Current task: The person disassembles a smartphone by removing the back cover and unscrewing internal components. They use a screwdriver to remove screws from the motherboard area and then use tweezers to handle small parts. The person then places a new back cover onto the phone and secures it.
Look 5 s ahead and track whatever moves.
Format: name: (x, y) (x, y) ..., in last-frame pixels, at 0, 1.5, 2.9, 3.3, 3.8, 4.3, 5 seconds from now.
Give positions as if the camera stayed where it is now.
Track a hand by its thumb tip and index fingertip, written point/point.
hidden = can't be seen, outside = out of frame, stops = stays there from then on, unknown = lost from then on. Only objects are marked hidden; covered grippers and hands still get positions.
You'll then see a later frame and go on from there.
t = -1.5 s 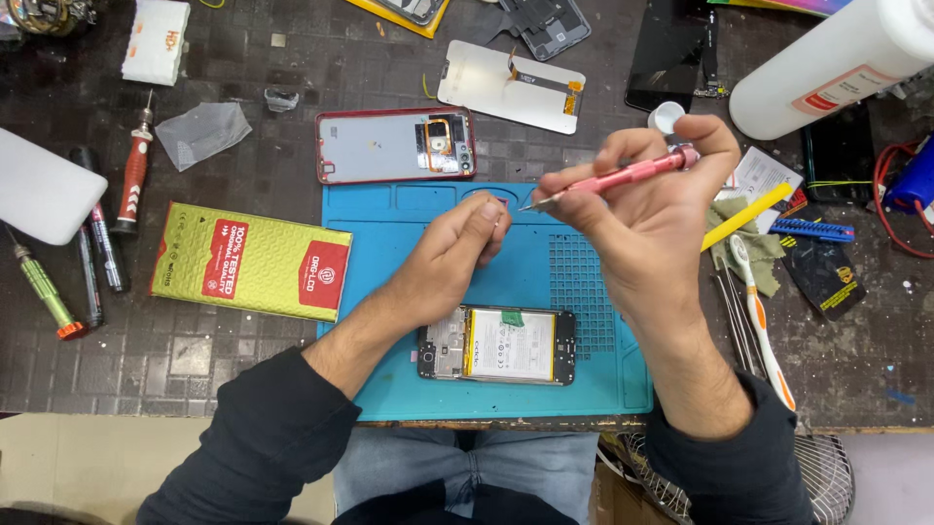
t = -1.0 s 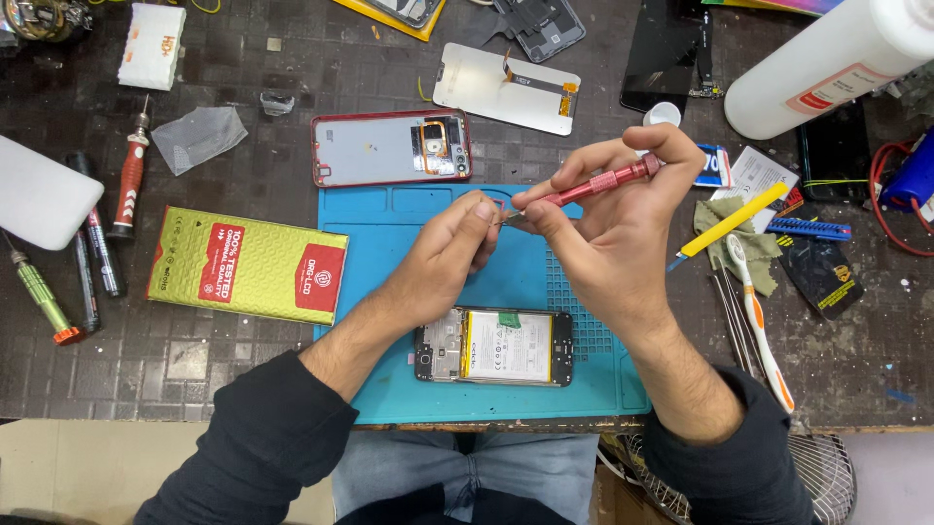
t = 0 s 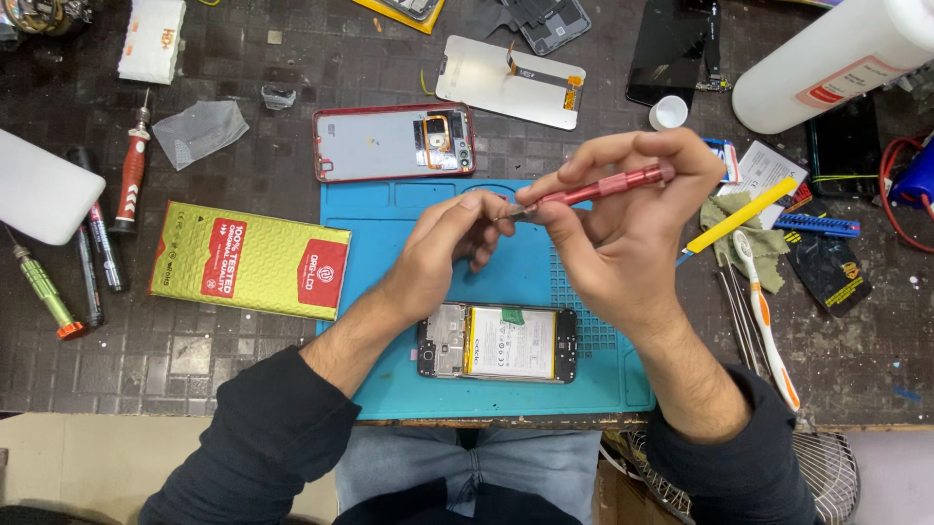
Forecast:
left hand: (469, 194)/(506, 231) (400, 154)/(430, 199) (394, 150)/(428, 195) (385, 146)/(430, 195) (379, 143)/(428, 193) (345, 126)/(365, 149) (371, 139)/(364, 132)
right hand: (545, 200)/(630, 146) (457, 325)/(436, 284) (458, 333)/(466, 313) (456, 329)/(453, 297) (461, 325)/(464, 286) (456, 324)/(452, 291) (459, 314)/(469, 278)

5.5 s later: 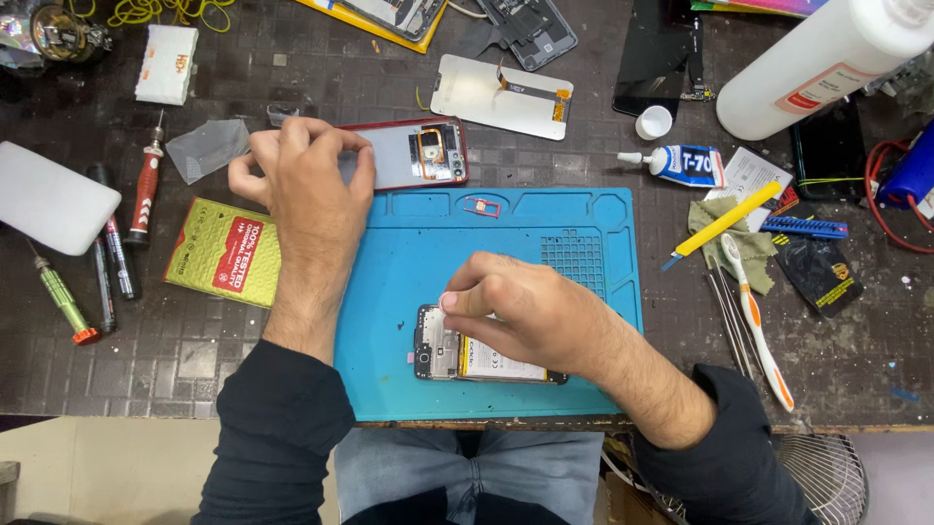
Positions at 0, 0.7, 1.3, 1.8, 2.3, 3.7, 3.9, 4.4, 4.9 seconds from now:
pink precision screwdriver: hidden (518, 246) (563, 226) (562, 230) (558, 239) hidden hidden hidden hidden
left hand: (366, 156)/(361, 159) (397, 186)/(421, 213) (470, 219)/(502, 241) (472, 220)/(494, 242) (442, 208)/(493, 239) (378, 181)/(461, 214) stops
right hand: (446, 327)/(459, 298) (493, 268)/(549, 207) (522, 237)/(610, 202) (519, 238)/(606, 210) (523, 240)/(607, 206) (417, 369)/(396, 336) (415, 372)/(395, 342) (417, 379)/(413, 359) (430, 374)/(414, 358)

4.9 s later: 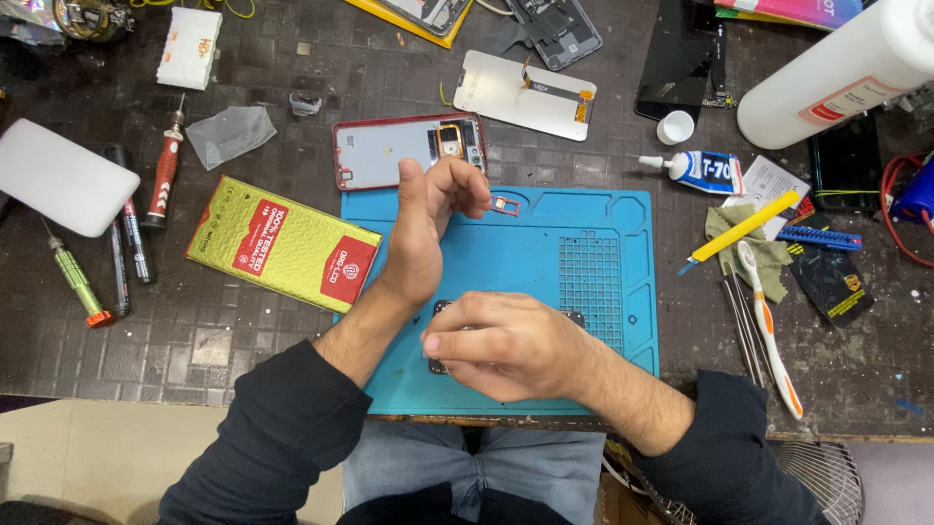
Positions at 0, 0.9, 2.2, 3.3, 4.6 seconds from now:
pink precision screwdriver: hidden hidden (539, 234) (610, 203) (603, 219)
left hand: (398, 167)/(479, 200) (396, 150)/(388, 140) (446, 166)/(455, 185) (493, 204)/(501, 243) (497, 207)/(511, 245)
right hand: (447, 365)/(434, 348) (437, 361)/(431, 333) (507, 256)/(583, 202) (548, 216)/(682, 165) (541, 227)/(669, 186)

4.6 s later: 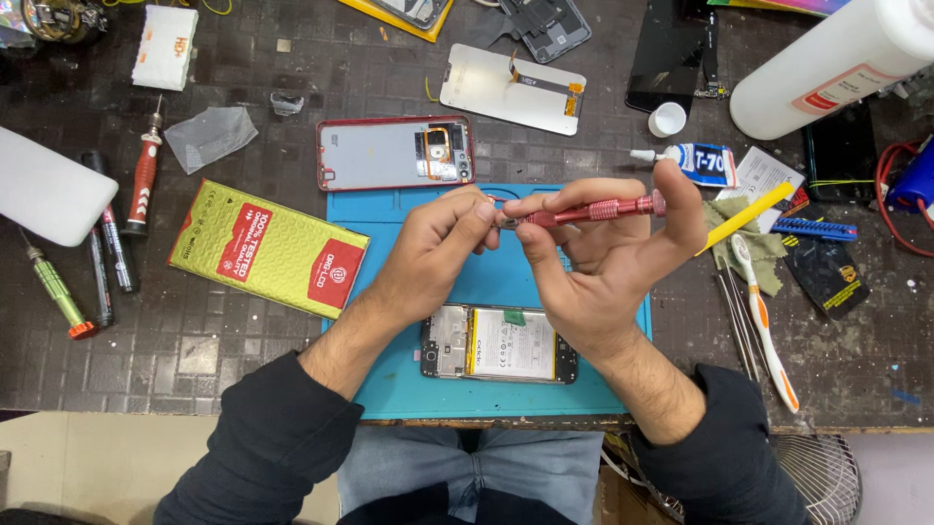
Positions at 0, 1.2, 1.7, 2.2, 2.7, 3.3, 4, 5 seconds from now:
pink precision screwdriver: (587, 213) (440, 304) hidden hidden hidden hidden hidden (408, 377)
left hand: (481, 203)/(498, 241) (366, 153)/(458, 183) (362, 152)/(455, 181) (366, 153)/(458, 183) (374, 154)/(456, 184) (374, 155)/(455, 183) (355, 145)/(446, 173) (244, 137)/(346, 141)
right hand: (526, 222)/(651, 177) (443, 331)/(432, 268) (429, 363)/(395, 337) (423, 367)/(384, 375) (411, 375)/(394, 375) (421, 373)/(403, 361) (410, 385)/(404, 379) (422, 385)/(396, 393)

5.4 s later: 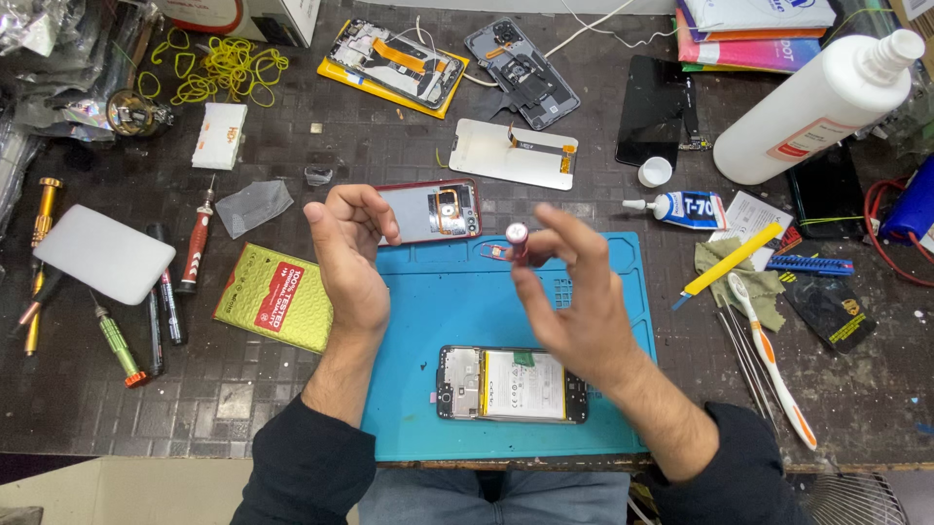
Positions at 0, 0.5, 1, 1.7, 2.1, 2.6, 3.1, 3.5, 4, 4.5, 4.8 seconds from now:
pink precision screwdriver: (518, 245) (558, 220) stops
right hand: (518, 275)/(541, 217) (558, 225)/(553, 214) (550, 228)/(557, 206) (516, 434)/(515, 339) (520, 435)/(521, 342) (519, 433)/(509, 342) (521, 432)/(515, 344) (525, 422)/(518, 341) (523, 420)/(519, 339) (522, 415)/(507, 346) (524, 416)/(509, 349)

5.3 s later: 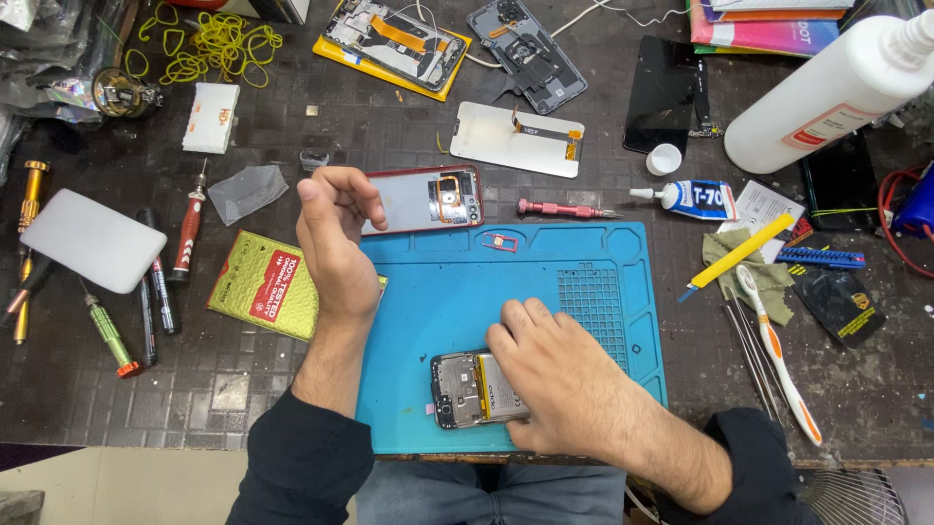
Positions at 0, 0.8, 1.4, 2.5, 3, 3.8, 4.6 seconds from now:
opened black smartphone: (505, 385) (500, 398) (518, 293) (464, 308) (462, 300) (493, 269) (494, 269)
left hand: (297, 185)/(370, 195) (297, 184)/(370, 193) (403, 200)/(459, 217) (398, 236)/(476, 244) (355, 231)/(490, 229) (473, 244)/(472, 229) (468, 243)/(460, 256)
right hand: (525, 419)/(507, 350) (523, 435)/(484, 361) (548, 310)/(460, 272) (501, 301)/(433, 324) (477, 309)/(456, 306) (506, 280)/(481, 268) (504, 285)/(479, 277)

